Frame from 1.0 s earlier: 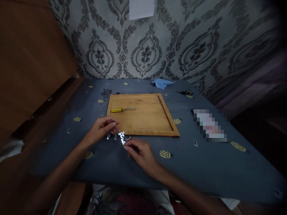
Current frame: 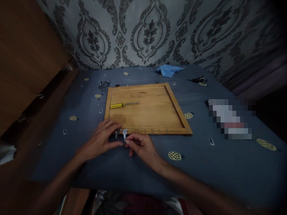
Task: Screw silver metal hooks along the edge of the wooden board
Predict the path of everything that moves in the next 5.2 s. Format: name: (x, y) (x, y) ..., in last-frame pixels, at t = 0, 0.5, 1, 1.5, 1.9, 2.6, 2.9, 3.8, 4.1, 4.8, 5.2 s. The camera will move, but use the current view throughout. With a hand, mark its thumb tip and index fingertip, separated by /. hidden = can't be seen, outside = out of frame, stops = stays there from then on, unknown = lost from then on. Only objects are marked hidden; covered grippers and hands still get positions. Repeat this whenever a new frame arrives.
right hand: (123, 140)/(125, 144) (124, 139)/(124, 144) (134, 135)/(127, 132) (135, 138)/(125, 135) (134, 139)/(125, 136) (135, 139)/(126, 135) (134, 139)/(126, 135) (135, 138)/(126, 136) (135, 138)/(126, 135) (133, 141)/(125, 137) (133, 141)/(125, 138)

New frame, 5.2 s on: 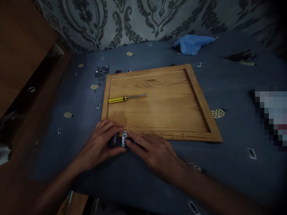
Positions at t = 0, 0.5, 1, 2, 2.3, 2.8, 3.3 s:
left hand: (126, 146)/(127, 132) (113, 134)/(115, 122) (120, 148)/(119, 126) (126, 151)/(123, 132) (125, 151)/(122, 131) (121, 144)/(120, 129) (97, 112)/(100, 111)
right hand: (135, 145)/(126, 142) (137, 143)/(125, 141) (138, 143)/(123, 141) (137, 143)/(124, 141) (135, 143)/(124, 141) (136, 144)/(124, 140) (140, 141)/(124, 140)

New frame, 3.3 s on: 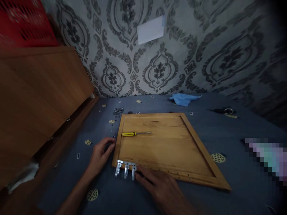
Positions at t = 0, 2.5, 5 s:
left hand: (113, 143)/(115, 141) (110, 123)/(109, 124) unknown
right hand: (148, 179)/(133, 174) (145, 183)/(133, 176) (142, 186)/(131, 177)

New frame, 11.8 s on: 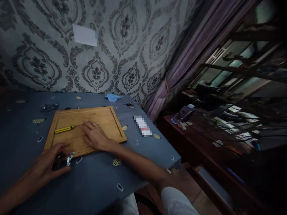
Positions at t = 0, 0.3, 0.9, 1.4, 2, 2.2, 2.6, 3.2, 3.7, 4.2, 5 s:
yellow and black screwdriver: (72, 127) (73, 128) (83, 131) (86, 124) (80, 135) (79, 136) (78, 137) (66, 139) (64, 141) (71, 135) (71, 138)
right hand: (82, 137)/(78, 129) (85, 133)/(81, 132) (93, 131)/(92, 126) (83, 126)/(83, 125) (75, 137)/(79, 132) (75, 137)/(78, 132) (73, 139)/(77, 135) (58, 142)/(65, 138) (54, 144)/(63, 140) (63, 136)/(70, 137) (65, 139)/(72, 139)

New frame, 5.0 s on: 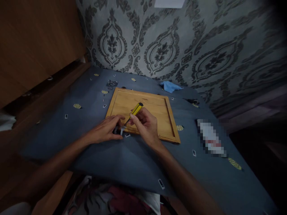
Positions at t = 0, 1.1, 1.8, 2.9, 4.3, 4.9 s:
yellow and black screwdriver: (132, 115) (125, 114) (133, 114) (129, 117) (129, 115) (132, 114)
right hand: (129, 114)/(132, 117) (118, 115)/(123, 115) (128, 113)/(132, 115) (123, 116)/(126, 116) (125, 115)/(126, 114) (128, 113)/(126, 113)

